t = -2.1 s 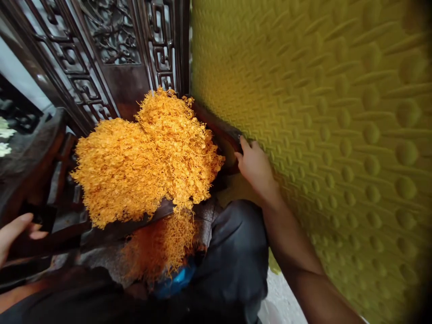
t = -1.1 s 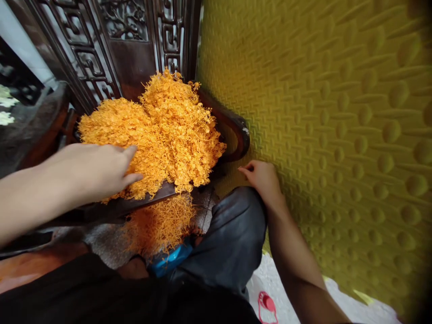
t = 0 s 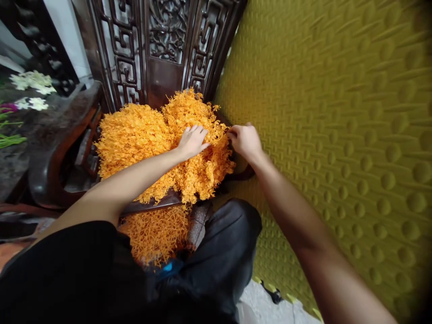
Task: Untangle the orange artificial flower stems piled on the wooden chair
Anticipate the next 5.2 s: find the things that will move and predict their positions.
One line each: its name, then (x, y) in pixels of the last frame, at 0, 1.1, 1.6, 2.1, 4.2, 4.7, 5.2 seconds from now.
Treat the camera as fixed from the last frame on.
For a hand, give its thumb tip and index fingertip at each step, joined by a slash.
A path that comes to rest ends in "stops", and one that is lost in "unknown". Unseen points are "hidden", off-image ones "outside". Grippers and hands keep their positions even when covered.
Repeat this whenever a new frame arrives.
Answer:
orange artificial flower sprig: hidden (229, 123) (229, 121) hidden (287, 49) (182, 102) (84, 223)
left hand: (208, 144)/(207, 135) (226, 121)/(231, 120) (205, 150)/(201, 133) (199, 153)/(206, 146) (197, 150)/(201, 140) (146, 44)/(154, 60) (131, 154)/(113, 172)
right hand: (228, 134)/(226, 134) (215, 127)/(216, 131) (222, 126)/(221, 125) unknown

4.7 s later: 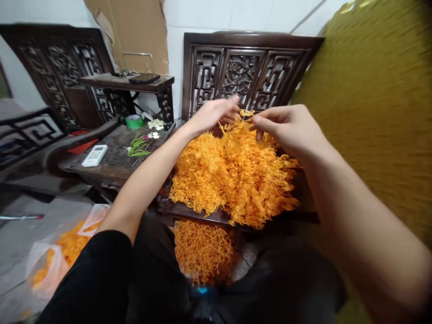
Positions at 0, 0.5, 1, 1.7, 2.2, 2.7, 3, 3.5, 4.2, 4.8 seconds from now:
orange artificial flower sprig: (248, 135) (179, 199) (160, 184) (209, 185) (205, 192) (210, 195) (201, 170) (201, 166) (205, 173) (202, 172)
left hand: (228, 102)/(230, 109) (206, 166)/(194, 175) (180, 153)/(170, 162) (207, 179)/(197, 177) (209, 174)/(194, 173) (216, 174)/(197, 171) (211, 166)/(196, 166) (212, 164)/(196, 166) (208, 166)/(199, 169) (213, 166)/(194, 165)
right hand: (251, 118)/(251, 129) (224, 167)/(220, 168) (260, 153)/(251, 151) (211, 175)/(208, 173) (229, 164)/(229, 164) (240, 155)/(236, 163) (215, 169)/(209, 169) unknown

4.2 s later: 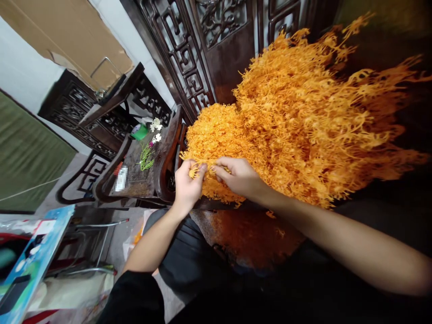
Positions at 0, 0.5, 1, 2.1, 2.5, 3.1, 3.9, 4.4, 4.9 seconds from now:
orange artificial flower sprig: (204, 173) (195, 176) (206, 215) (215, 219) (194, 221) (213, 212) (203, 177) (179, 163) (180, 166)
left hand: (204, 163)/(195, 171) (204, 165)/(186, 168) (214, 202)/(210, 193) (191, 174)/(202, 166) (187, 170)/(199, 168) (191, 169)/(201, 160) (189, 129)/(200, 131) (161, 138)/(173, 143) (165, 142)/(178, 140)
right hand: (212, 166)/(217, 175) (218, 129)/(215, 129) (193, 157)/(188, 149) (206, 181)/(203, 182) (194, 188)/(204, 201) (198, 183)/(210, 196) (190, 148)/(198, 155) (215, 118)/(218, 121) (182, 140)/(185, 141)

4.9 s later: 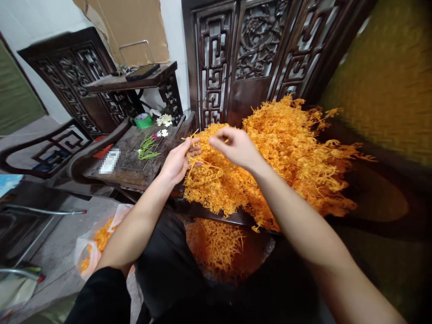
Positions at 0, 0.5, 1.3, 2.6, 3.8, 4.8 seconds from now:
orange artificial flower sprig: (196, 164) (212, 179) (223, 185) (235, 181) (234, 186) (211, 163)
left hand: (191, 137)/(201, 139) (217, 175)/(215, 145) (219, 176)/(220, 174) (232, 170)/(223, 160) (238, 175)/(227, 173) (210, 138)/(208, 137)
right hand: (210, 141)/(208, 142) (214, 178)/(209, 162) (224, 175)/(234, 168) (267, 168)/(270, 152) (241, 175)/(245, 192) (251, 177)/(255, 190)

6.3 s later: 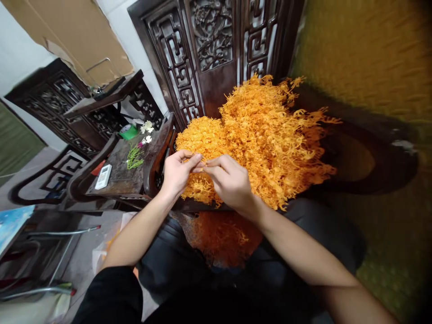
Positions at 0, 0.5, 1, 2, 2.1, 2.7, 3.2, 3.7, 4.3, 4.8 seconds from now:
orange artificial flower sprig: (200, 178) (186, 169) (200, 179) (191, 169) (205, 182) (207, 191) (206, 171) (205, 188) (198, 194) (199, 200)
left hand: (206, 154)/(197, 157) (185, 148)/(180, 150) (199, 159)/(193, 159) (176, 154)/(170, 155) (186, 182)/(186, 175) (195, 152)/(193, 153) (207, 165)/(206, 165) (196, 160)/(197, 169) (194, 164)/(193, 177) (206, 179)/(202, 191)
right hand: (204, 172)/(200, 174) (245, 154)/(236, 155) (211, 171)/(207, 174) (210, 156)/(211, 174) (212, 155)/(211, 168) (210, 157)/(204, 171) (204, 164)/(209, 160) (236, 139)/(236, 148) (237, 137)/(240, 146) (246, 132)/(246, 143)

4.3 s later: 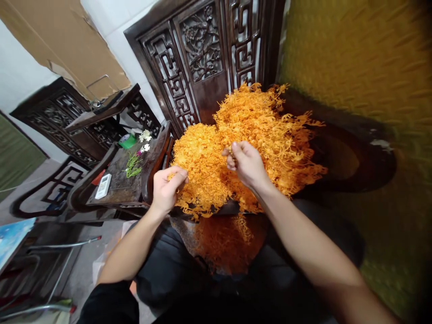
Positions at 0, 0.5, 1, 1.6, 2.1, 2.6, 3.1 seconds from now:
orange artificial flower sprig: (192, 200) (194, 205) (190, 207) (185, 214) (172, 185) (196, 192) (195, 186)
left hand: (187, 171)/(188, 183) (200, 185)/(197, 196) (207, 191)/(205, 196) (200, 177)/(197, 163) (159, 156)/(155, 150) (179, 198)/(190, 202) (201, 176)/(197, 176)
right hand: (226, 144)/(231, 152) (233, 139)/(236, 148) (221, 156)/(214, 162) (240, 136)/(243, 143) (182, 191)/(188, 210) (204, 166)/(201, 174) (189, 190)/(187, 190)

